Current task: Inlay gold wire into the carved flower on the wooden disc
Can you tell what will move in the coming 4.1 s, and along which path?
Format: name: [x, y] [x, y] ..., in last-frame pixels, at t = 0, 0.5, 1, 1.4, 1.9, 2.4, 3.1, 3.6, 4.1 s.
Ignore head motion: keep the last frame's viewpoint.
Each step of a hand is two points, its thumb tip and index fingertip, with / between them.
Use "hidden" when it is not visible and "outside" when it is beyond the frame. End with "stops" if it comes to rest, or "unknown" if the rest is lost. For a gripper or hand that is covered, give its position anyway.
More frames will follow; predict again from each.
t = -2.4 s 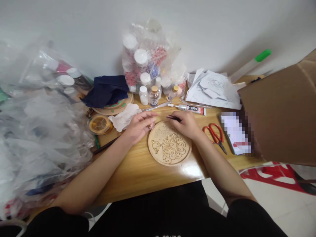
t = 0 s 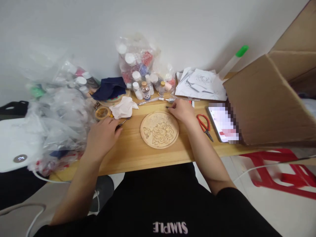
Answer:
black tweezers: [171, 107] [172, 105] [152, 119] [162, 110] [157, 113] [167, 107] [168, 110] [170, 109] [171, 108]
brown-handled craft knife: [118, 128] [111, 132] [122, 143] [131, 116] [134, 115] [134, 102] [140, 96] [139, 96] [135, 101]
left hand: [120, 128]/[120, 125] [111, 132]/[117, 128] [137, 132]/[141, 130] [139, 122]/[143, 120] [153, 109]/[154, 113] [148, 104]/[150, 109] [152, 104]/[153, 110] [151, 103]/[152, 110] [152, 105]/[152, 105]
right hand: [170, 109]/[171, 109] [171, 108]/[172, 111] [144, 129]/[145, 123] [153, 117]/[156, 121] [151, 118]/[154, 124] [161, 109]/[159, 105] [164, 111]/[163, 111] [166, 110]/[166, 110] [167, 109]/[167, 110]

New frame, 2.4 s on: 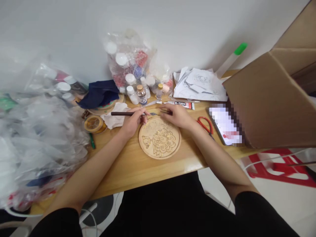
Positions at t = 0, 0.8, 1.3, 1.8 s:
brown-handled craft knife: [131, 114] [131, 116] [131, 117] [135, 119]
right hand: [160, 114]/[157, 109] [164, 116]/[163, 116] [165, 114]/[164, 114] [167, 114]/[167, 114]

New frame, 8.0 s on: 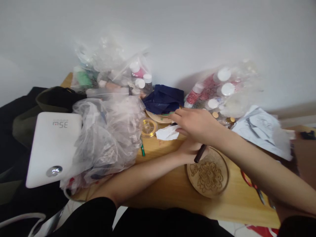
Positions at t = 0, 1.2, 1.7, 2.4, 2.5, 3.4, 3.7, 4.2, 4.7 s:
black tweezers: [175, 124] [219, 137] [262, 154] [267, 158] [255, 157] [228, 162] [226, 164] [230, 168] [232, 172]
brown-handled craft knife: hidden [191, 149] [198, 150] [196, 151] [197, 150] [198, 154] [201, 159] [201, 167] [204, 171]
right hand: [181, 123]/[176, 123] [220, 144]/[208, 134] [263, 149]/[255, 140] [263, 154]/[258, 144] [253, 153]/[254, 149] [222, 152]/[218, 148] [222, 152]/[215, 149] [221, 161]/[218, 157] [221, 162]/[221, 164]

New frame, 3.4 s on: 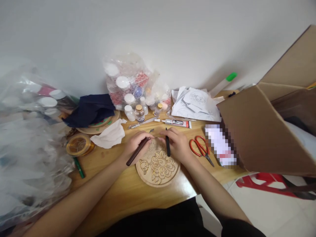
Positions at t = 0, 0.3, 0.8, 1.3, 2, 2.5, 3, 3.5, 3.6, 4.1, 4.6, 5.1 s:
black tweezers: [168, 145] [168, 147] [170, 150] [172, 153] [177, 148] [175, 149] [170, 152] [175, 150] [176, 150] [178, 150] [174, 150] [174, 153]
brown-handled craft knife: [138, 150] [140, 153] [144, 161] [146, 164] [146, 160] [146, 161] [145, 163] [144, 161] [143, 161] [143, 160] [143, 160] [143, 163]
left hand: [150, 140]/[153, 139] [152, 140]/[153, 141] [153, 144]/[155, 145] [156, 147]/[156, 147] [155, 145]/[154, 146] [155, 145]/[153, 148] [155, 146]/[151, 151] [154, 145]/[151, 149] stops
right hand: [160, 138]/[158, 135] [160, 138]/[157, 137] [162, 147]/[159, 144] [162, 148]/[163, 150] [164, 144]/[168, 147] [163, 145]/[166, 146] [159, 146]/[161, 148] [164, 144]/[164, 145] [165, 143]/[164, 144] [167, 142]/[167, 145] [163, 144]/[160, 144] [163, 144]/[161, 147]

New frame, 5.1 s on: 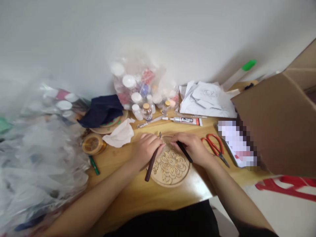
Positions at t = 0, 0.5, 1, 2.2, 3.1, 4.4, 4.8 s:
black tweezers: [184, 151] [184, 151] [187, 146] [190, 143] [187, 139] [179, 130] [179, 132]
brown-handled craft knife: [153, 161] [152, 158] [151, 159] [151, 159] [151, 157] [150, 139] [151, 141]
thin gold wire piece: [168, 137] [168, 136] [169, 136] [170, 135] [168, 135] [163, 131] [165, 131]
left hand: [163, 142]/[161, 146] [163, 141]/[161, 146] [162, 141]/[161, 146] [162, 141]/[161, 146] [161, 140]/[160, 145] [163, 132]/[161, 137] [163, 131]/[162, 136]
right hand: [172, 142]/[170, 144] [173, 141]/[171, 146] [174, 142]/[174, 144] [177, 138]/[176, 141] [176, 135]/[175, 140] [166, 132]/[166, 133] [167, 132]/[167, 133]

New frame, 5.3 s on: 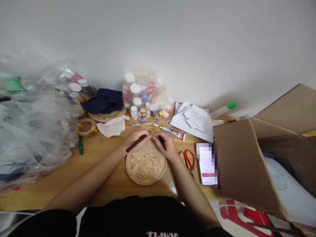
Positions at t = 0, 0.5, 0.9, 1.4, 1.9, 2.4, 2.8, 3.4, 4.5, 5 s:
black tweezers: [162, 142] [163, 143] [162, 144] [162, 145] [163, 144] [162, 145] [165, 141] [164, 147] [167, 154] [167, 154]
right hand: [153, 138]/[153, 139] [154, 138]/[152, 140] [153, 139]/[151, 141] [153, 139]/[151, 141] [153, 139]/[151, 140] [153, 139]/[151, 141] [158, 136]/[155, 134] [172, 139]/[164, 141] unknown

